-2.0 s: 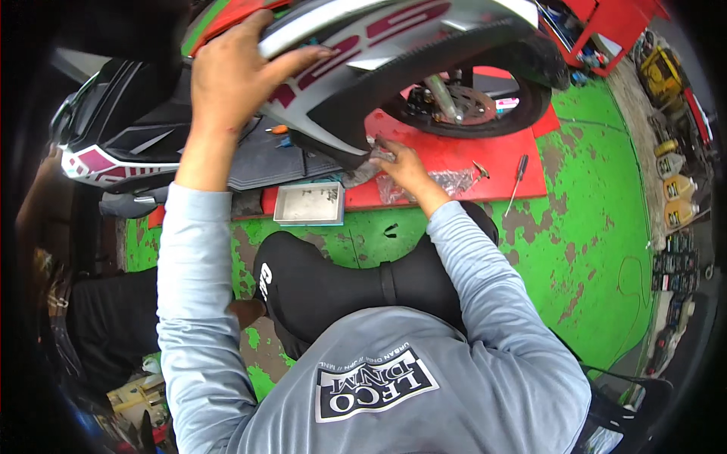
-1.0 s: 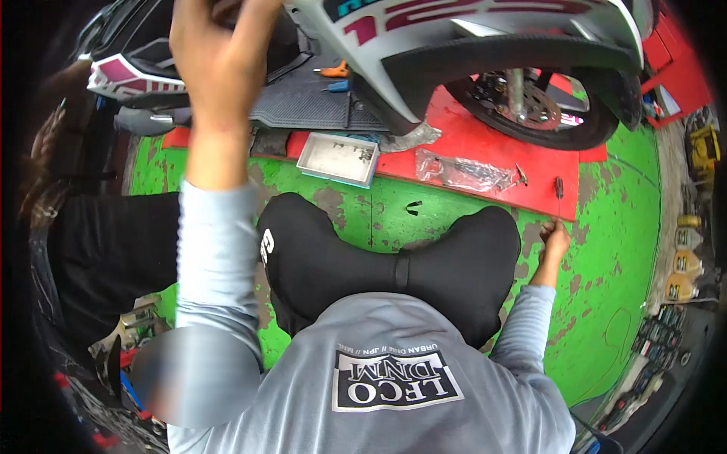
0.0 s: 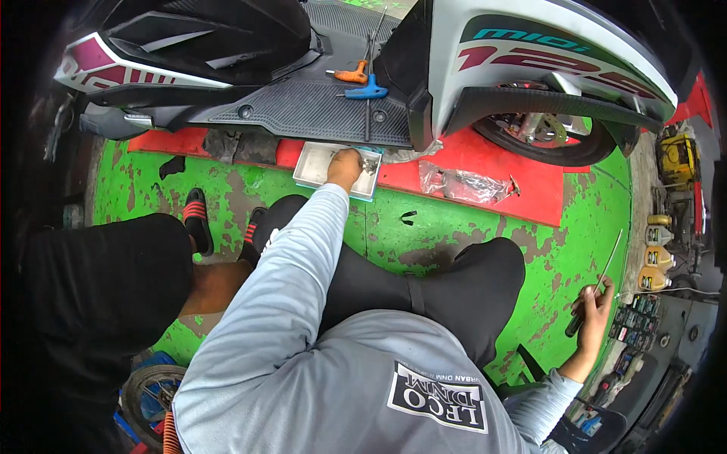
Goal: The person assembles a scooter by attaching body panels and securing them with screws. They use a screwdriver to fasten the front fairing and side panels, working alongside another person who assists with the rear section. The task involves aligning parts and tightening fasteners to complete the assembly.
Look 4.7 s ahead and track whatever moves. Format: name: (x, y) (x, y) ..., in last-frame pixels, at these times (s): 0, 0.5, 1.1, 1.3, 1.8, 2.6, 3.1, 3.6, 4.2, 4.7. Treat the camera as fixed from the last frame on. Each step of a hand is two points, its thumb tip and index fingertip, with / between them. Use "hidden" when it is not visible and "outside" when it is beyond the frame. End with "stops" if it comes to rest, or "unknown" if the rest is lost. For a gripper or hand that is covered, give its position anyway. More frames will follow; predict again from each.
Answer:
long screwdriver with dark handle: (595, 289) (556, 295) (527, 293) (521, 290) (488, 284) (575, 215) (601, 224) (583, 226) (514, 191) (480, 173)
small metal screw: hidden hidden hidden hidden hidden (462, 188) (487, 194) (485, 189) (450, 139) (511, 140)
left hand: (359, 168)/(357, 164) (364, 155)/(368, 158) (367, 168)/(371, 161) (367, 169)/(367, 161) (367, 165)/(368, 165) (438, 199)/(440, 182) (469, 204)/(469, 189) (480, 201)/(478, 189) (454, 139)/(460, 141) (437, 133)/(439, 137)
right hand: (590, 285)/(590, 285) (543, 308)/(546, 315) (520, 316)/(526, 319) (517, 314)/(524, 317) (495, 309)/(507, 308) (533, 253)/(540, 223) (544, 250)/(550, 224) (541, 252)/(543, 229) (522, 220)/(529, 199) (511, 197)/(514, 181)

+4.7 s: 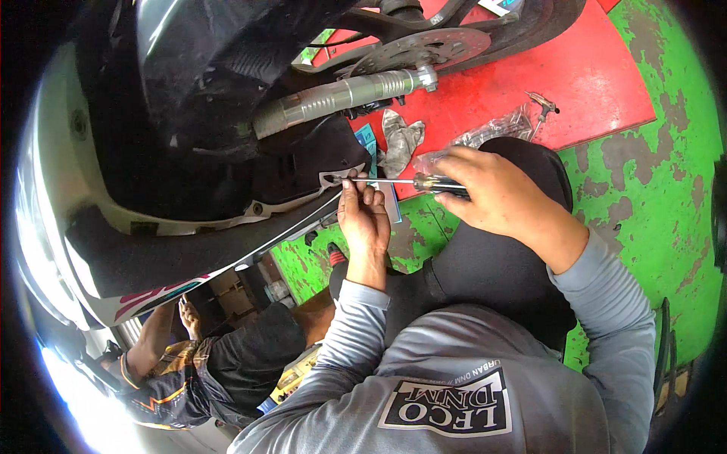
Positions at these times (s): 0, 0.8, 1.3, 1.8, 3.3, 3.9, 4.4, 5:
long screwdriver with dark handle: (407, 182) (394, 187) (393, 185) (392, 185) (390, 175) (436, 211) (401, 213) (337, 189)
small metal screw: hidden hidden hidden hidden hidden (340, 203) (299, 195) (257, 177)
left hand: (343, 182)/(354, 175) (357, 182)/(370, 176) (352, 174)/(368, 175) (351, 179)/(363, 173) (350, 200)/(355, 192) (327, 202)/(333, 192) (289, 208)/(304, 190) (274, 199)/(282, 180)
right hand: (445, 196)/(440, 168) (411, 184)/(421, 177) (418, 187)/(426, 182) (420, 179)/(427, 184) (418, 190)/(412, 166) (483, 229)/(474, 197) (455, 239)/(445, 209) (384, 200)/(365, 172)

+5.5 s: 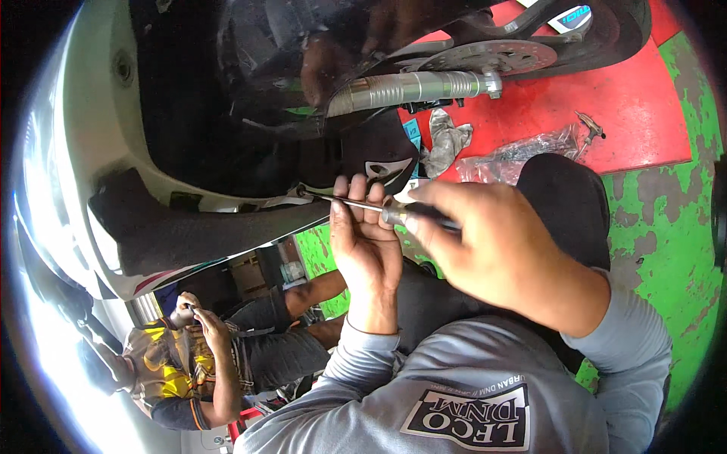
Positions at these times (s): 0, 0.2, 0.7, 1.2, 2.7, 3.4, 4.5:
long screwdriver with dark handle: (384, 210) (386, 220) (385, 222) (384, 223) (652, 231) (630, 268) (504, 312)
small metal screw: (304, 192) (302, 205) (300, 201) (295, 216) hidden hidden hidden
left hand: (331, 206)/(341, 183) (328, 208)/(340, 197) (327, 212)/(339, 198) (330, 216)/(344, 200) (423, 181)/(418, 177) (413, 182)/(414, 181) (389, 314)/(383, 304)
right hand: (424, 227)/(424, 200) (427, 241)/(429, 199) (433, 258)/(435, 205) (448, 260)/(446, 219) (663, 277)/(666, 244) (635, 314)/(644, 277) (536, 354)/(548, 322)

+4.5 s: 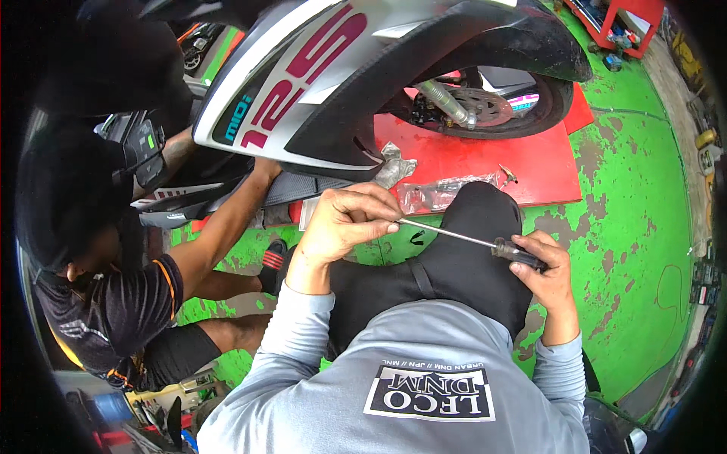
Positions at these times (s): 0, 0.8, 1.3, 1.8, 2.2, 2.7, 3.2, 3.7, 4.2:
long screwdriver with dark handle: (479, 242) (508, 108) (501, 95) (504, 86) (508, 75) (477, 76) (480, 81) (481, 83) (491, 86)
small metal screw: (396, 219) (459, 12) outside outside outside outside (482, 0) (480, 1) (489, 2)
left hand: (390, 236)/(390, 220) (504, 57)/(465, 14) (495, 55)/(438, 3) (495, 37)/outside (499, 29)/(463, 4) (462, 100)/(461, 50) (431, 23)/outside (438, 27)/outside (438, 18)/outside
right hand: (511, 270)/(515, 239) (506, 161)/(520, 148) (506, 145)/(517, 128) (512, 128)/(516, 111) (528, 107)/(519, 98) (496, 117)/(510, 98) (499, 123)/(515, 107) (509, 114)/(502, 110) (514, 119)/(513, 101)

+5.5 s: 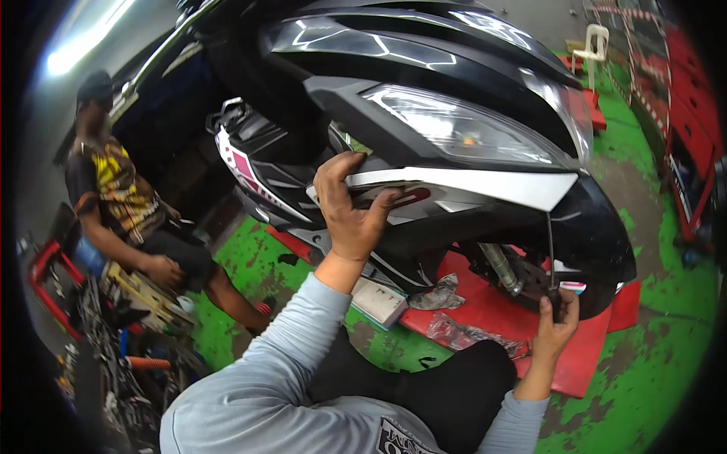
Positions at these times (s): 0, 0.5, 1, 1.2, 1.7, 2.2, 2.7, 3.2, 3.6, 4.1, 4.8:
long screwdriver with dark handle: (553, 276) (575, 274) (578, 274) (580, 278) (559, 276) (528, 266) (537, 267) (541, 270) (546, 273) (549, 263) (553, 264)
small metal screw: (549, 212) (549, 212) (549, 212) (549, 212) (549, 212) (549, 212) (559, 203) (575, 217) (582, 224) (574, 218) (579, 222)
left hand: (403, 193)/(358, 157) (365, 201)/(333, 176) (358, 206)/(347, 190) (362, 220)/(352, 204) (353, 235)/(346, 226) (484, 266)/(485, 227) (539, 221)/(516, 181) (524, 262)/(521, 246) (544, 265)/(548, 259) (549, 262)/(547, 255) (546, 251)/(552, 247)
right hand: (542, 299)/(557, 292) (566, 299)/(574, 286) (569, 297)/(576, 285) (573, 298)/(580, 285) (547, 303)/(564, 290) (542, 295)/(539, 284) (548, 296)/(544, 285) (554, 308)/(555, 293) (559, 314)/(561, 296) (579, 310)/(563, 294) (572, 308)/(571, 292)

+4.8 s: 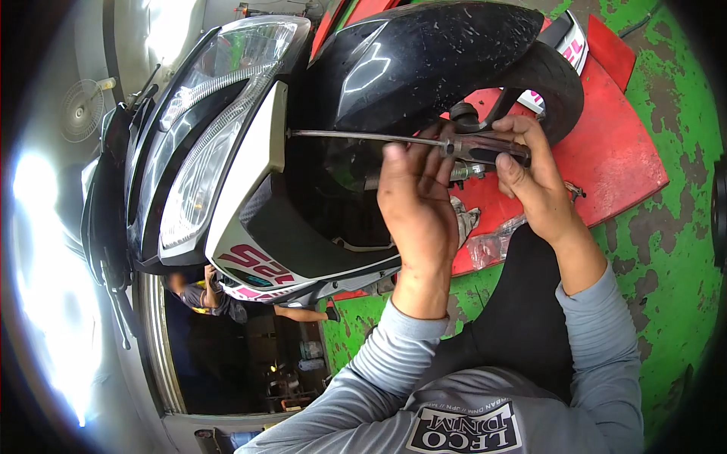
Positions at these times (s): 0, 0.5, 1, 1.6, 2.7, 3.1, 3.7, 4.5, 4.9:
long screwdriver with dark handle: (423, 141) (415, 122) (404, 111) (404, 113) (411, 119) (413, 123) (406, 94) (408, 122) (409, 114)
small metal screw: (289, 133) (288, 126) (289, 119) stops
left hand: (382, 150)/(414, 123) (346, 118)/(382, 96) (360, 104)/(405, 82) (386, 117)/(393, 92) (375, 118)/(382, 99) (374, 118)/(377, 106) (368, 93)/(378, 95) (370, 112)/(373, 98) (363, 111)/(368, 91)
right hand: (506, 148)/(495, 129) (481, 144)/(468, 113) (461, 135)/(452, 102) (491, 98)/(469, 118) (482, 129)/(478, 119) (480, 144)/(479, 126) (492, 61)/(471, 82) (485, 128)/(468, 120) (469, 131)/(465, 106)

